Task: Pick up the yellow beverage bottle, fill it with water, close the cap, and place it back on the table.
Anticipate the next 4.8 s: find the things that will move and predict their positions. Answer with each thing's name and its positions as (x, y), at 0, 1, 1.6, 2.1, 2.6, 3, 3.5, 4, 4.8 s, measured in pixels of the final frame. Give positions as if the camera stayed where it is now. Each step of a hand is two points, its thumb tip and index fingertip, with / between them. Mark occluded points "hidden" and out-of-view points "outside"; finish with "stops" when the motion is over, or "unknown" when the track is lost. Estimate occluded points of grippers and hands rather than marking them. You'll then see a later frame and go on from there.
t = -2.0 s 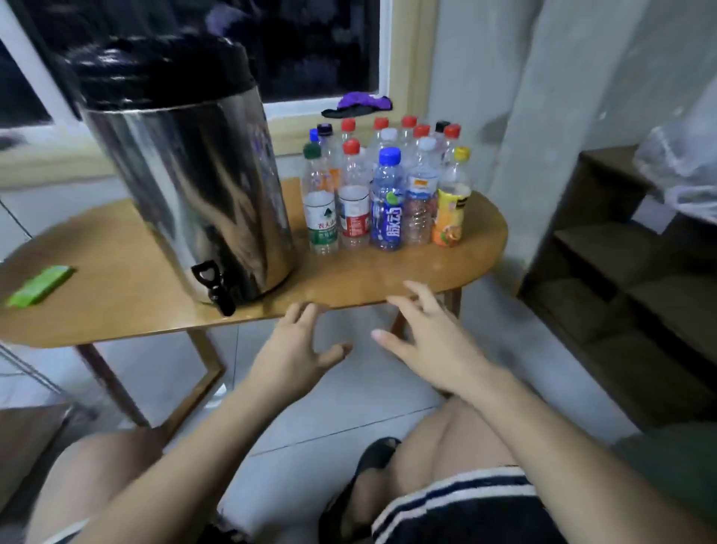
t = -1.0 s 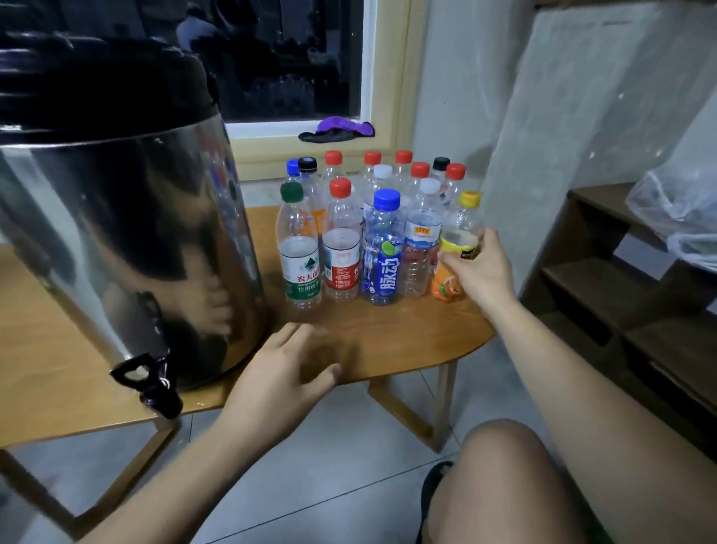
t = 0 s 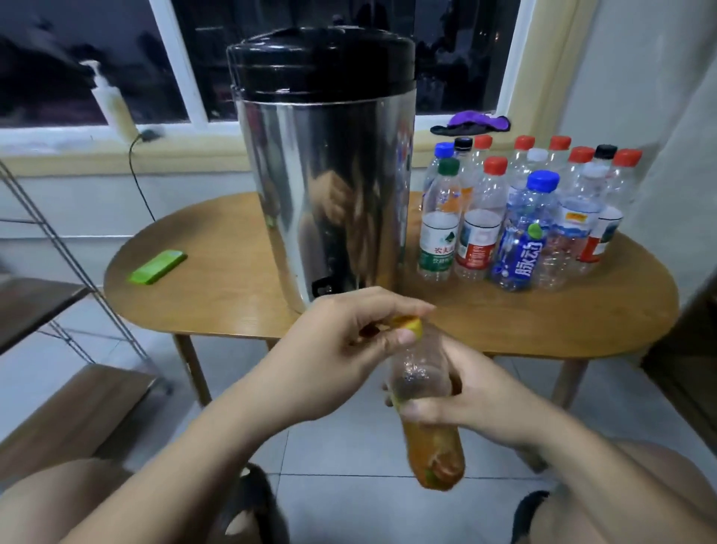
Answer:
yellow-labeled juice bottle: (426, 409) (349, 397) (343, 402) (350, 394) (336, 390) (338, 376) (336, 380) (336, 383) (336, 391)
yellow bottle cap: (407, 326) (314, 354) (302, 361) (270, 317) (274, 314) (279, 311) (279, 311) (279, 311) hidden
black dispenser tap lever: (326, 287) (326, 287) (326, 287) (326, 287) (326, 287) (324, 285) (324, 289) (327, 302) (327, 301)
left hand: (405, 334)/(423, 309) (339, 370)/(310, 370) (326, 371)/(302, 376) (281, 328)/(275, 314) (286, 309)/(282, 294) (323, 290)/(327, 282) (327, 293)/(327, 282) (318, 303)/(325, 293) (316, 303)/(326, 296)
right hand: (395, 405)/(388, 335) (324, 422)/(339, 366) (319, 428)/(333, 370) (325, 405)/(340, 356) (309, 392)/(341, 348) (312, 381)/(344, 342) (312, 382)/(343, 340) (312, 386)/(344, 344) (310, 392)/(344, 349)

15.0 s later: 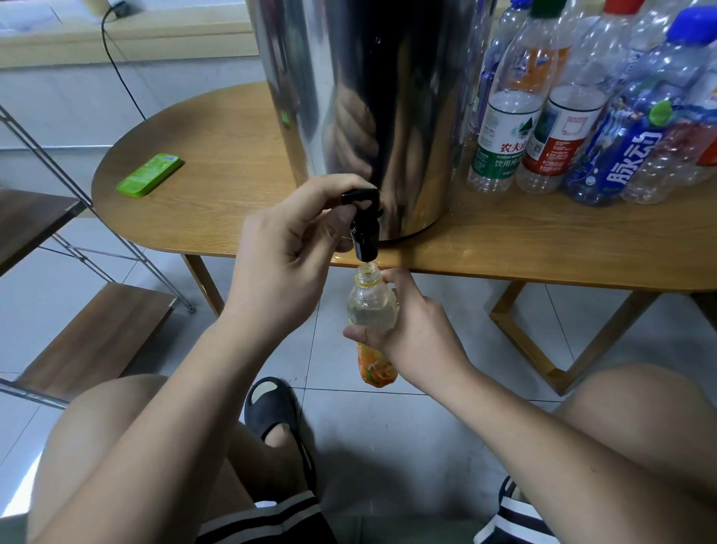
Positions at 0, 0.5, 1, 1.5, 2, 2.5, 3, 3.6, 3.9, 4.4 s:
yellow-labeled juice bottle: (373, 323) (374, 323) (373, 323) (374, 326) (381, 344) (375, 361) (379, 359) (382, 351) stops
yellow bottle cap: hidden hidden (299, 237) (301, 235) (350, 283) (364, 299) (371, 308) (371, 305) (361, 303) (359, 299)
left hand: (341, 211)/(359, 194) (342, 208)/(358, 190) (252, 173)/(263, 169) (316, 244)/(301, 220) (355, 283)/(348, 280) (376, 310)/(356, 296) (380, 320)/(366, 304) (371, 322)/(378, 298) (380, 313)/(370, 295) (391, 311)/(357, 301)
right hand: (344, 328)/(378, 281) (345, 327)/(378, 282) (344, 328)/(377, 281) (344, 330)/(378, 282) (349, 352)/(383, 299) (344, 378)/(374, 318) (347, 375)/(377, 313) (350, 370)/(381, 309) stops

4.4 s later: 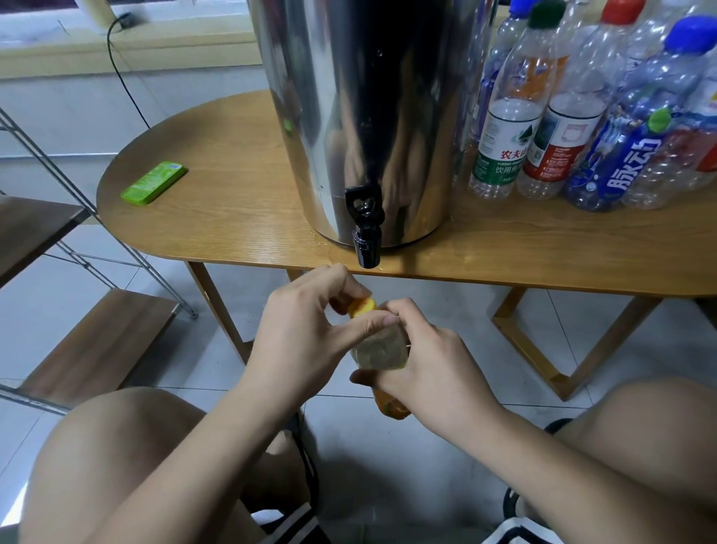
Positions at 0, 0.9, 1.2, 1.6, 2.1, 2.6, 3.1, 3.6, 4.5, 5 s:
yellow-labeled juice bottle: (381, 356) (378, 361) (378, 357) (379, 358) (382, 354) (379, 350) (381, 349) (358, 328) (228, 176) (240, 130)
yellow bottle cap: (362, 306) (357, 325) (357, 316) (357, 319) (363, 319) (358, 320) (358, 306) (339, 279) (202, 88) (214, 52)
left hand: (394, 318)/(359, 308) (369, 343)/(382, 323) (382, 330)/(354, 303) (388, 332)/(354, 318) (370, 333)/(380, 308) (356, 329)/(378, 315) (376, 319)/(362, 304) (341, 302)/(334, 249) (254, 194)/(231, 183) (267, 154)/(242, 136)
right hand: (349, 373)/(380, 317) (350, 384)/(377, 328) (352, 383)/(377, 323) (353, 383)/(376, 323) (356, 377)/(380, 319) (354, 373)/(377, 315) (352, 372)/(378, 313) (325, 352)/(355, 280) (246, 182)/(255, 157) (361, 213)/(375, 222)

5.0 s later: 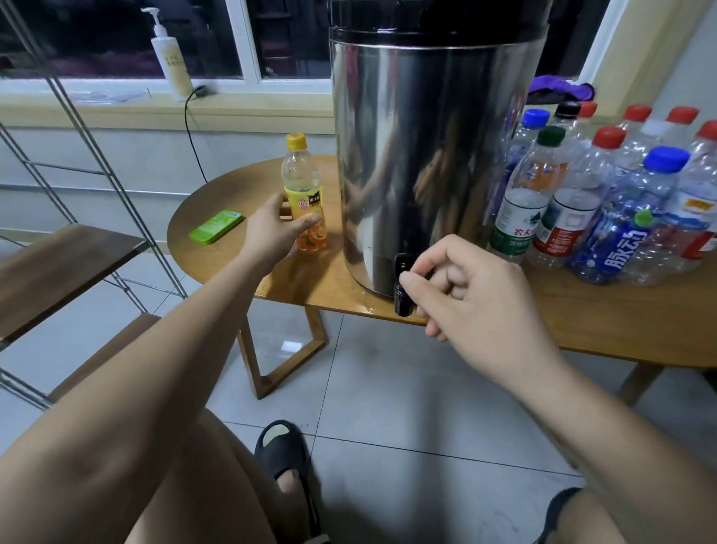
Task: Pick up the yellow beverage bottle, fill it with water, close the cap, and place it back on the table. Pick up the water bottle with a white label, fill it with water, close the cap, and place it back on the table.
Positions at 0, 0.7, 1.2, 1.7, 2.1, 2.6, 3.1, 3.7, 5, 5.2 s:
clear bottle with white and blue label: (676, 228) (676, 228) (676, 228) (683, 215) (697, 226) (529, 336) (432, 404) (440, 417) (440, 388) (436, 392)
white bottle cap: hidden outside outside outside outside (556, 255) (429, 323) (419, 351) (412, 350) (404, 353)
left hand: (321, 215)/(301, 199) (360, 302)/(356, 306) (451, 354)/(447, 359) (474, 360)/(468, 366) (467, 362)/(464, 369) (472, 362)/(463, 343) (422, 334)/(428, 340) (415, 350)/(424, 333) (404, 363)/(419, 339) (401, 356)/(405, 347)
right hand: (410, 275)/(420, 283) (525, 273)/(532, 277) (678, 259)/(708, 260) (638, 246)/(687, 232) (654, 252)/(699, 234) (507, 379)/(527, 338) (426, 442)/(431, 393) (432, 450)/(438, 405) (431, 421)/(440, 368) (430, 416)/(435, 374)

